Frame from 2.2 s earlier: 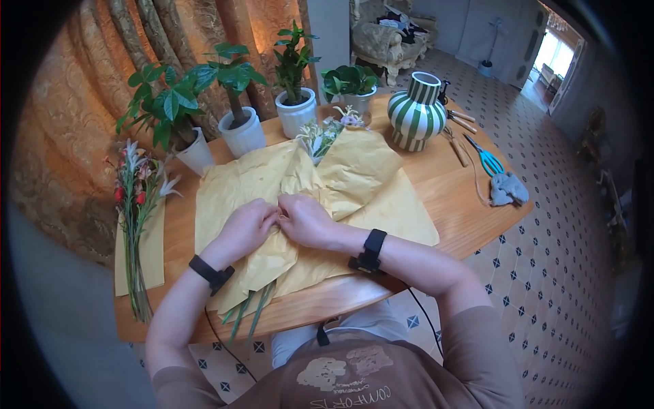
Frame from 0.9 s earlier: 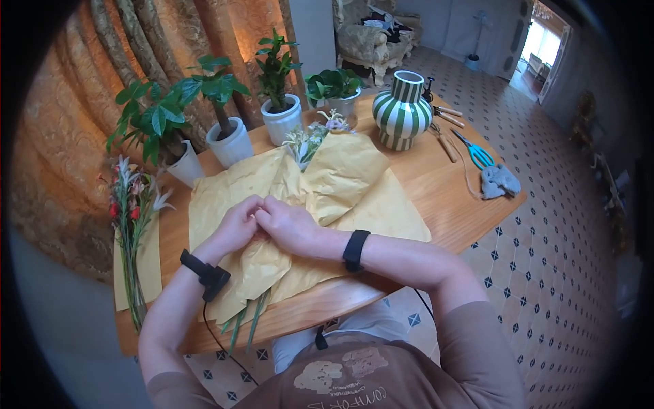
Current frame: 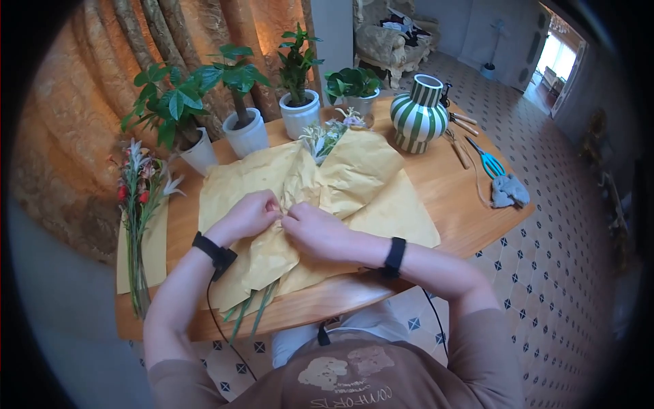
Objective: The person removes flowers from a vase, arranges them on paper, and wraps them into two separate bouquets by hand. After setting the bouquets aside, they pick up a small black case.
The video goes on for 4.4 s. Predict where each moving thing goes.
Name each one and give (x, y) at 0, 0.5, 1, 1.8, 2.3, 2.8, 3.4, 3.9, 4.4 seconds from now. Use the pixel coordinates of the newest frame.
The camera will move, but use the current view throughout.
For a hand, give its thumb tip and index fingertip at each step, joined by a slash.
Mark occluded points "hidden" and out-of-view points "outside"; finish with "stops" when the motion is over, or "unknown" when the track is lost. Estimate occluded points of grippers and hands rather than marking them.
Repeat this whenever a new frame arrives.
left hand: (278, 215)/(273, 209) (277, 272)/(252, 247) (270, 267)/(259, 242) (144, 258)/(132, 260) (141, 259)/(136, 258) (139, 261)/(138, 263) (139, 258)/(133, 258) (179, 256)/(176, 232) (234, 285)/(232, 257)
right hand: (293, 237)/(289, 226) (372, 252)/(373, 243) (379, 254)/(380, 245) (384, 252)/(380, 244) (384, 250)/(381, 243) (385, 249)/(382, 241) (373, 260)/(377, 244) (389, 257)/(392, 240) (511, 196)/(510, 184)

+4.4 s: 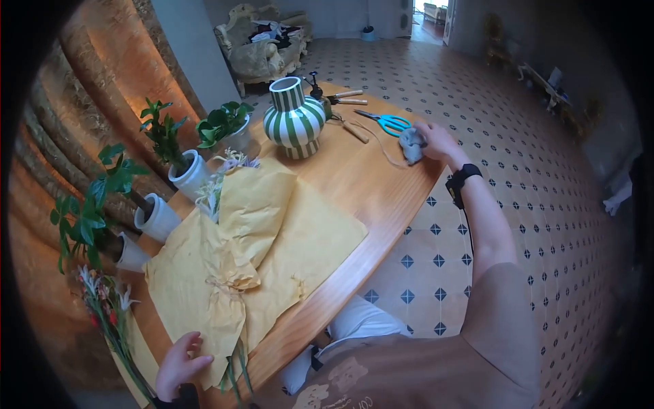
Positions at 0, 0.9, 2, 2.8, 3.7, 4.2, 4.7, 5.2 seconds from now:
grey cloth: (413, 144) (386, 169) stops
left hand: (211, 360)/(197, 336) (222, 358)/(208, 342) stops
right hand: (425, 144)/(418, 133) (313, 120)/(323, 100) (302, 117)/(308, 105) (320, 89)/(325, 92) (333, 111)/(342, 108) (344, 124)/(347, 123) (390, 119)/(396, 117) (386, 130)/(392, 125)

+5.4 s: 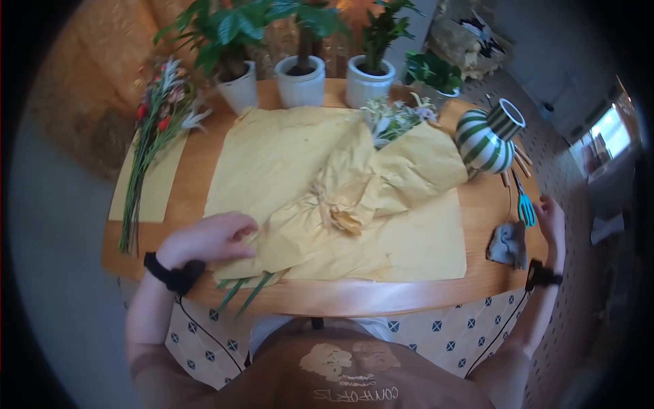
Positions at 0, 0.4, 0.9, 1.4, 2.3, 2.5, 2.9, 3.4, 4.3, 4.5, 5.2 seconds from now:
bouquet wrapped in yellow paper: (344, 197) (349, 192) (361, 190) (364, 197) (504, 114) (607, 151) (581, 211) (548, 187) (533, 191) stops
left hand: (252, 253)/(253, 228) (262, 250)/(255, 240) (257, 264)/(266, 248) (226, 275)/(233, 253) (236, 295)/(230, 269) (242, 284)/(239, 260) (239, 282)/(237, 258) (235, 276)/(234, 257) (241, 281)/(237, 257) (241, 283)/(235, 257) (153, 250)/(146, 220)
right hand: (535, 205)/(541, 199) (405, 315)/(403, 294) (297, 311)/(281, 288) (294, 294)/(285, 273) outside/(247, 389) (538, 314)/(550, 274) (559, 287)/(559, 265) (542, 244)/(538, 230) (537, 266)/(544, 250) (463, 278)/(474, 256) (429, 279)/(445, 255)

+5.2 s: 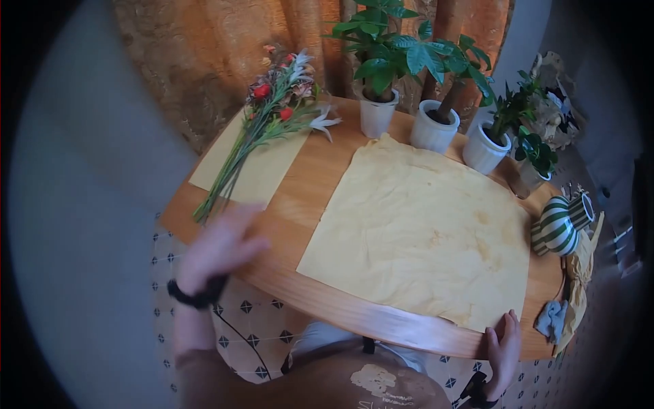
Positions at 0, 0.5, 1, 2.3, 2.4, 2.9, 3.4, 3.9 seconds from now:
large stained yellow paper sheet: (424, 230) (424, 230) (428, 241) (419, 248) (419, 249) (417, 242) stops
white lily stem: (271, 110) (271, 110) (271, 110) (271, 110) (271, 110) (271, 110) (270, 108) (241, 101)
left hand: (263, 241)/(262, 207) (242, 160)/(235, 152) (324, 242)/(317, 228) (305, 256)/(310, 223) (304, 255)/(309, 222) (276, 221)/(272, 197) (235, 156)/(231, 154) (219, 138)/(224, 143)
right hand: (491, 333)/(509, 316) (491, 334)/(508, 314) (511, 336)/(528, 322) (511, 343)/(516, 334) (511, 344)/(515, 334) (512, 336)/(516, 333) (507, 331)/(511, 328) (507, 331)/(512, 327)

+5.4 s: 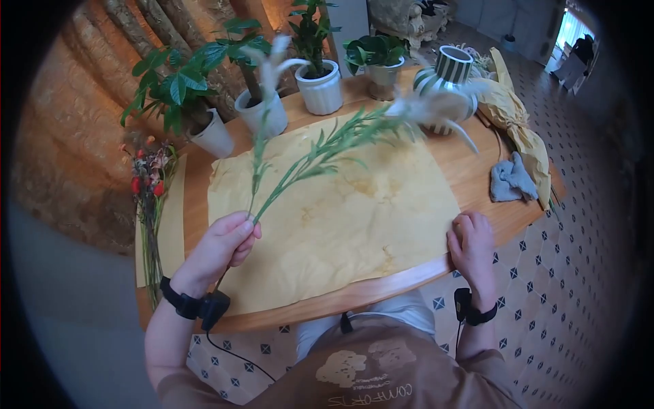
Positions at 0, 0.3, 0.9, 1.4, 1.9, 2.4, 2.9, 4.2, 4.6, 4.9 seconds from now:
white lily stem: (312, 162) (313, 172) (313, 189) (313, 201) (301, 212) (299, 218) stops
branch with red and orange pods: (143, 184) (143, 184) (143, 184) (143, 184) (143, 184) (143, 184) (143, 184) (80, 182) (145, 90) (322, 117)
left hand: (252, 221)/(255, 236) (260, 234)/(270, 230) (261, 252)/(273, 229) (269, 258)/(273, 238) (273, 253)/(272, 242) (269, 253)/(269, 251) (240, 287)/(234, 265) (103, 240)/(104, 234) (122, 237)/(122, 226) (221, 240)/(220, 229)
right hand: (454, 234)/(459, 223) (454, 235)/(459, 223) (453, 237)/(457, 223) (345, 211)/(323, 190) (331, 191)/(306, 180) (337, 220)/(317, 184) (324, 232)/(317, 185) (327, 239)/(317, 186) (322, 227)/(313, 182) (326, 259)/(309, 225)

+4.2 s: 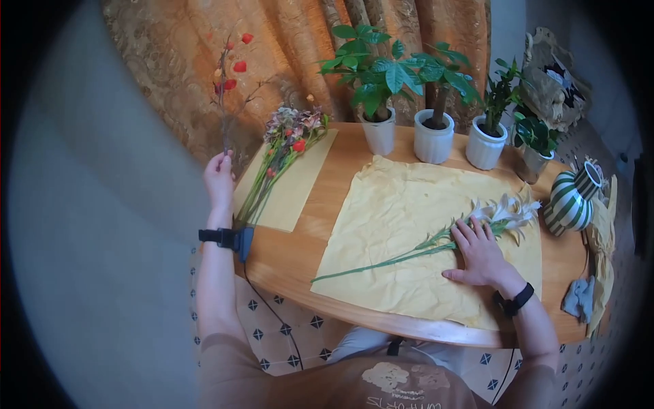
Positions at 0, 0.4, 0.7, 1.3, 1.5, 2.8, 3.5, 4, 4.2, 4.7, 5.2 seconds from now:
branch with red and orange pods: (226, 92) (363, 58) (497, 177) (477, 221) (468, 223) (471, 227) stops
mauve flowers with long green stem: (280, 146) (280, 146) (280, 146) (280, 146) (280, 146) (273, 147) (245, 112) (236, 54) (284, 39) (468, 207) (464, 230)
left hand: (227, 157)/(231, 152) (287, 171)/(291, 162) (389, 232)/(393, 223) (393, 261)/(396, 256) (390, 262)/(392, 257) (250, 195)/(246, 193) (221, 164)/(221, 166) (203, 172)/(209, 166) (237, 194)/(244, 184) (369, 250)/(375, 243) (374, 264)/(381, 256)
right hand: (446, 274)/(458, 227) (449, 263)/(460, 223) (447, 290)/(453, 257) (447, 286)/(451, 247) (442, 280)/(448, 229) (443, 291)/(447, 240) (444, 291)/(447, 240) (444, 291)/(449, 240) (446, 288)/(451, 239) (447, 288)/(450, 240) (451, 289)/(453, 257)

